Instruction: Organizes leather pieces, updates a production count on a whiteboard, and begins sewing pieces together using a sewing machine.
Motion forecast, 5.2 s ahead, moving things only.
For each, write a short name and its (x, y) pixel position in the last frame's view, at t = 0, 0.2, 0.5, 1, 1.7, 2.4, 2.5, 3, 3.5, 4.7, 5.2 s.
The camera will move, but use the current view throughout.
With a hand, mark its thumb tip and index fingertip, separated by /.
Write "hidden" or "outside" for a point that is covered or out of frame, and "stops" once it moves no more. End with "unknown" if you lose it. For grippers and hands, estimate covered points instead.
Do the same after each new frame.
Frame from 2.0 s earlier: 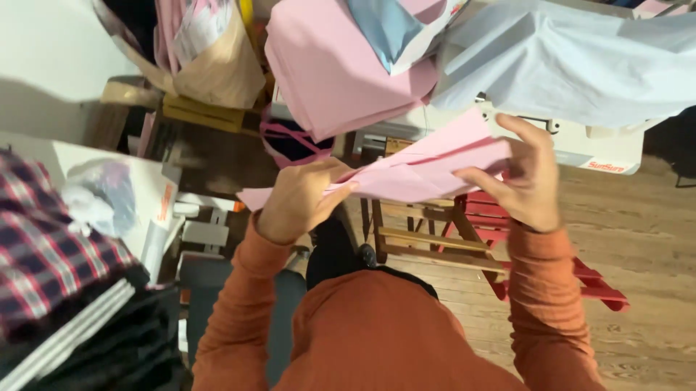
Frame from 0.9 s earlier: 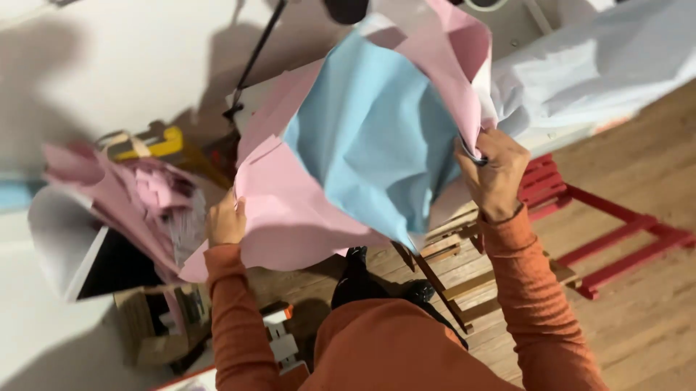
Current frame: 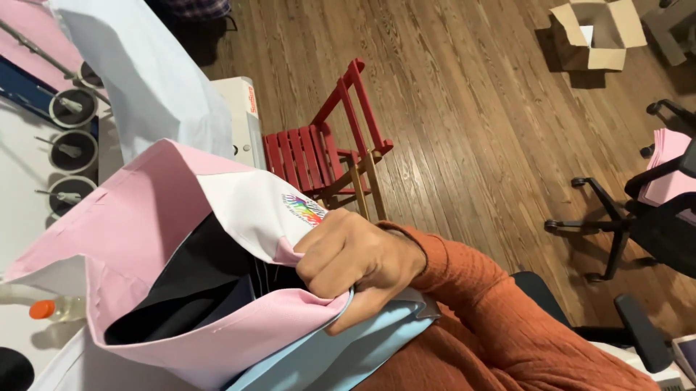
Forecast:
rolled bundle of pink, white, blue and black leather: (212, 277) (229, 272) (221, 281) (193, 311) outside (139, 360) (129, 367) (135, 355) stops
left hand: (204, 254)/(203, 241) (215, 260)/(214, 244) (219, 282)/(218, 265) (220, 309)/(216, 291) outside outside outside outside outside outside (320, 335)/(291, 339)
right hand: (333, 337)/(333, 297) (340, 330)/(344, 290) (339, 339)/(341, 297) (302, 363)/(313, 318) outside (209, 323)/(164, 331) (215, 330)/(157, 328) (298, 312)/(297, 311) (315, 335)/(316, 331) (331, 331)/(332, 328) (355, 294)/(352, 293)

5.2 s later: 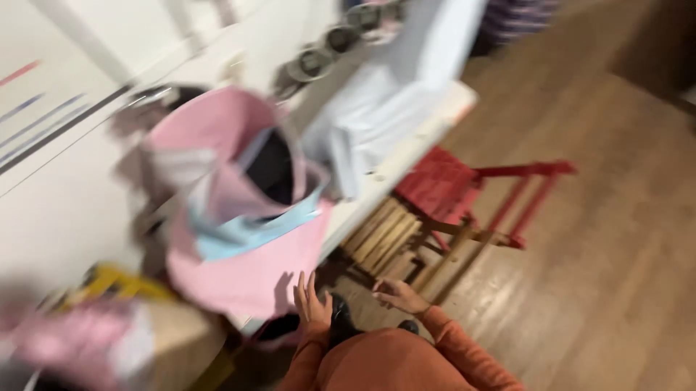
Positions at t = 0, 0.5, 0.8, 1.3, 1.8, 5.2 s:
left hand: (328, 290)/(313, 269) (463, 270)/(474, 250) (539, 309)/(563, 288) (509, 315)/(524, 288) (359, 295)/(331, 274) outside
right hand: (378, 296)/(376, 294) (608, 350)/(654, 331) outside outside outside unknown

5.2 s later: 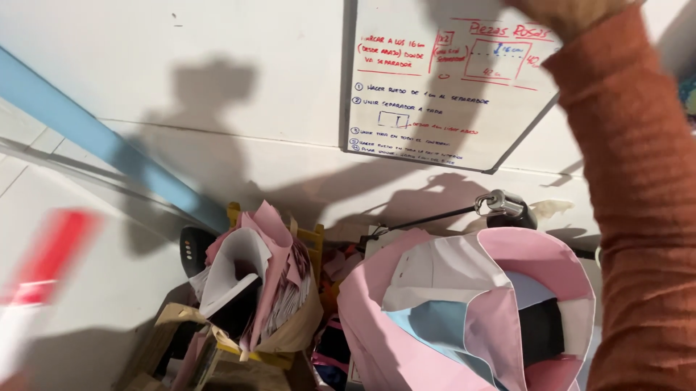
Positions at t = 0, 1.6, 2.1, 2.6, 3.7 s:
red and white marker: (38, 288) hidden hidden outside (228, 347)
red marker cap: (60, 244) (284, 260) (246, 272) (247, 268) outside
left hand: (316, 337)/(305, 341) (327, 298)/(294, 259) (293, 284)/(252, 273) (258, 262)/(258, 263) outside

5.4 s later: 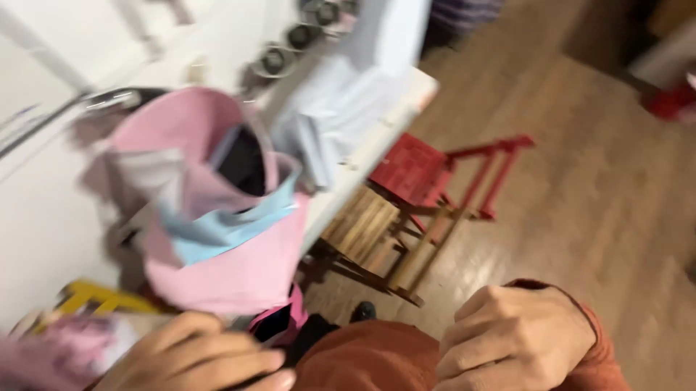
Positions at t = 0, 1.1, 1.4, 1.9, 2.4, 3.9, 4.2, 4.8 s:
left hand: (268, 359)/(271, 347) (593, 326)/(630, 332) (680, 326)/outside outside outside outside outside outside
right hand: outside/(443, 384) (637, 362)/(637, 361) outside outside outside outside outside outside

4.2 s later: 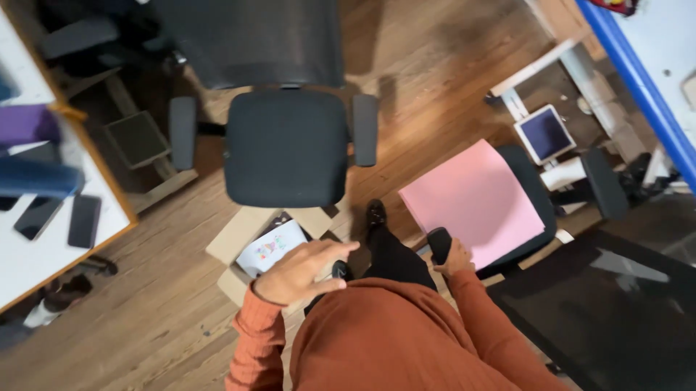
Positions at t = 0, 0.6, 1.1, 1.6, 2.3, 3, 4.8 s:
black mesh-back office chair: (286, 147) (278, 155) (295, 156) (347, 113) (373, 67) (399, 71) (399, 71)
single pink leather sheet: (473, 204) (473, 204) (473, 204) (484, 202) (491, 207) (385, 147) hidden
left hand: (345, 286)/(356, 245) (381, 140)/(345, 109) (403, 148)/(372, 108) (432, 147)/(427, 100) (435, 98)/(448, 55) (355, 156)/(348, 130) unknown
right hand: (435, 268)/(454, 239) (448, 263)/(465, 236) (464, 243)/(465, 235) (461, 229)/(471, 211) (473, 227)/(475, 212) (394, 137)/(382, 126) (283, 232)/(283, 228)

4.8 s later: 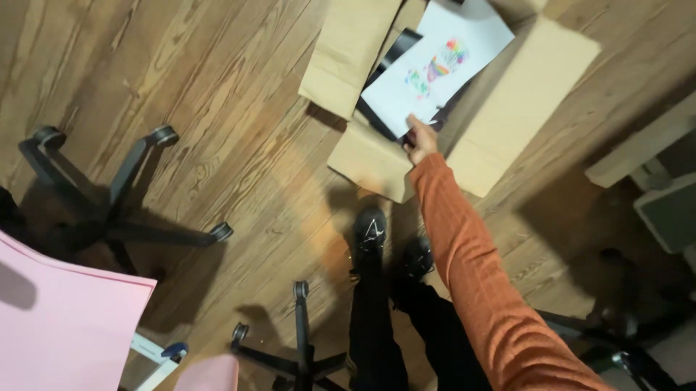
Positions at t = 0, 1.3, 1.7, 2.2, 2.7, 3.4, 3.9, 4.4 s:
white leather pieces with colorful logo: (435, 65) outside outside outside outside outside outside outside
right hand: (411, 116)/(412, 121) outside outside outside unknown

